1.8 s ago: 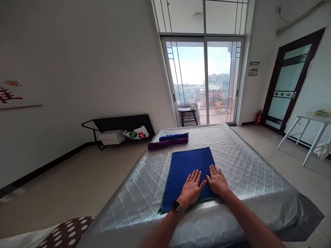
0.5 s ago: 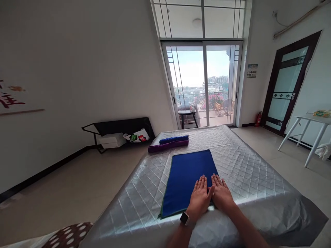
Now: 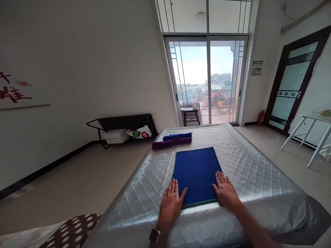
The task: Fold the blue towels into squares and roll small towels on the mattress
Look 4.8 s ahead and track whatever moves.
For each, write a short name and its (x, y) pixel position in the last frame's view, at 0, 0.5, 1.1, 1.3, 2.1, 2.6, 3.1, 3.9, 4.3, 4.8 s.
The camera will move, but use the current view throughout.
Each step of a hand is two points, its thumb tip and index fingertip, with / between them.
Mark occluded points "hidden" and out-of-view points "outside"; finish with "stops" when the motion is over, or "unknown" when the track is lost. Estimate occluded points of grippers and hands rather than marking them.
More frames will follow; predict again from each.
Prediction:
left hand: (185, 189)/(176, 180) (186, 188)/(177, 180) (200, 178)/(192, 170) (214, 169)/(210, 163) (187, 169)/(180, 165) (183, 171)/(174, 167) (209, 159)/(204, 155) (185, 160)/(179, 157) (183, 161)/(177, 158) (210, 154)/(207, 150)
right hand: (212, 183)/(215, 173) (212, 174)/(214, 166) (211, 172)/(214, 164) (212, 173)/(213, 165) (209, 166)/(212, 159) (207, 161)/(210, 154) (208, 161)/(210, 155) (207, 154)/(209, 149) stops

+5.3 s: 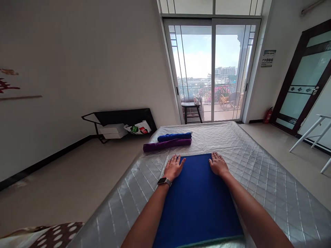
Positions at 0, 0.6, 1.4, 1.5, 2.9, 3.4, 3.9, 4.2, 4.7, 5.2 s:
left hand: (185, 159)/(181, 155) (185, 160)/(179, 154) (214, 167)/(212, 158) (212, 167)/(209, 159) (192, 174)/(187, 164) (198, 186)/(195, 175) (181, 192)/(174, 180) (180, 192)/(173, 180) (224, 205)/(218, 188) (176, 214)/(170, 196)
right hand: (209, 159)/(212, 152) (209, 162)/(212, 155) (210, 165)/(212, 156) (210, 164)/(212, 156) (213, 181)/(215, 169) (213, 181)/(215, 170) (214, 194)/(216, 179) (215, 204)/(219, 186) (218, 206)/(218, 187) (215, 205)/(219, 187)

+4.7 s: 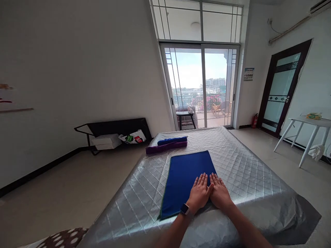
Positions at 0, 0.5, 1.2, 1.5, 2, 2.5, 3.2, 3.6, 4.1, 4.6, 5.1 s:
left hand: (213, 184)/(209, 175) (177, 197)/(171, 186) (177, 196)/(170, 187) (203, 177)/(197, 169) (181, 174)/(174, 169) (182, 174)/(174, 169) (177, 176)/(172, 170) (208, 161)/(206, 156) (186, 163)/(184, 158) unknown
right hand: (209, 186)/(209, 175) (206, 185)/(210, 174) (205, 171)/(208, 164) (205, 172)/(208, 164) (205, 172)/(208, 165) (203, 159)/(205, 154) (201, 156)/(204, 151) stops

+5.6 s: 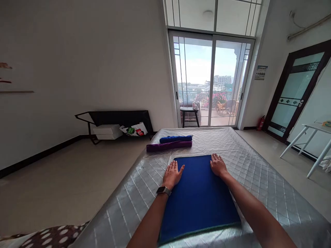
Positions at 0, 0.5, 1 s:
left hand: (184, 165)/(176, 161) (190, 166)/(184, 160) (191, 177)/(186, 169)
right hand: (210, 161)/(211, 154) (211, 171)/(214, 163) (211, 170)/(214, 163)

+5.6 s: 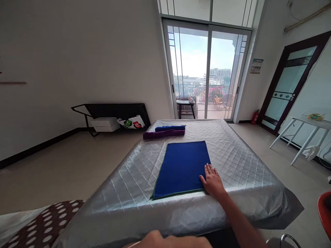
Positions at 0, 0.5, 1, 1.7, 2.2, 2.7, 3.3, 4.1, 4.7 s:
right hand: (199, 174)/(204, 164) (199, 174)/(204, 165) (200, 175)/(204, 165) (203, 155)/(204, 151) (198, 146)/(201, 142) (198, 146)/(201, 142) (198, 146)/(201, 142) (199, 145)/(201, 141) (198, 161)/(201, 154)

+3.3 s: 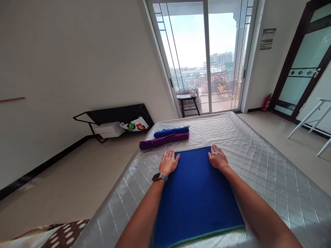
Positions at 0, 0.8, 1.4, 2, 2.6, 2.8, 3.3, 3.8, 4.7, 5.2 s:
blue towel with green trim: (196, 189) (196, 189) (196, 189) (196, 189) (196, 189) (196, 189) (196, 189) (196, 189) (195, 185) (203, 190)
left hand: (178, 154)/(173, 150) (182, 168)/(174, 162) (182, 168)/(173, 162) (221, 185)/(213, 171) (176, 198)/(167, 185) (181, 198)/(171, 183) (216, 201)/(209, 184) (187, 213)/(181, 197) (240, 219)/(244, 220) (208, 246)/(226, 243)
right hand: (208, 152)/(211, 145) (210, 151)/(211, 144) (212, 176)/(214, 163) (213, 176)/(213, 163) (215, 187)/(217, 172) (217, 198)/(219, 180) (220, 198)/(218, 180) (221, 193)/(219, 178) (214, 145)/(213, 145) (233, 141)/(231, 140)

